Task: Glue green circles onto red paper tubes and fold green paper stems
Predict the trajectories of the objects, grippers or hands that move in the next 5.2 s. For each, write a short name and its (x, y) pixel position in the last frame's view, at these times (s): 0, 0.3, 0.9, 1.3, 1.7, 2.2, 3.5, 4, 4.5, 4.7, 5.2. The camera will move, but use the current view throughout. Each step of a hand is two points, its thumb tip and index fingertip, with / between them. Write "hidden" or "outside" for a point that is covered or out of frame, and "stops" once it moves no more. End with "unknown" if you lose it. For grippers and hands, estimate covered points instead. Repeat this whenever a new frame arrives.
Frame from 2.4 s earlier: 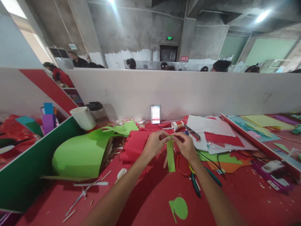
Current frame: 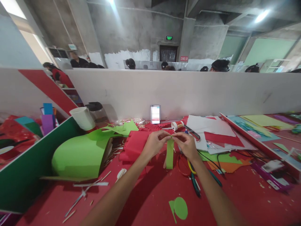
left hand: (171, 137)/(172, 137) (170, 137)/(171, 139) (170, 138)/(170, 141) (171, 138)/(171, 139) (170, 139)/(171, 138) (170, 138)/(170, 139) (168, 139)/(169, 143) (170, 136)/(170, 141) (171, 137)/(172, 139) stops

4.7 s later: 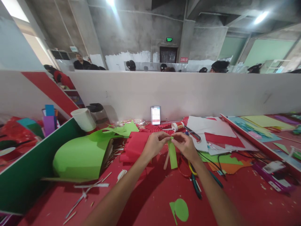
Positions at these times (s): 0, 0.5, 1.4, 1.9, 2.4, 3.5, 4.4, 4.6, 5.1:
green paper strip: (173, 153) (172, 151) (174, 151) (170, 156) (165, 153) (167, 147) (170, 147) stops

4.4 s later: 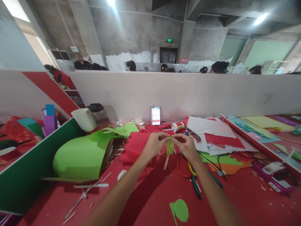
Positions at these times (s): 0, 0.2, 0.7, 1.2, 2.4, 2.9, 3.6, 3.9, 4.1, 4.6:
green paper strip: (170, 147) (170, 148) (170, 149) (172, 149) (173, 150) (173, 151) (173, 153) (171, 148) stops

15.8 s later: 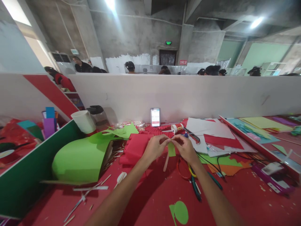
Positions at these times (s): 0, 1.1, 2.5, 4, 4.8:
left hand: (170, 140)/(171, 143) (171, 140)/(169, 144) (171, 141)/(170, 141) (168, 141)/(168, 144) (165, 144)/(168, 144)

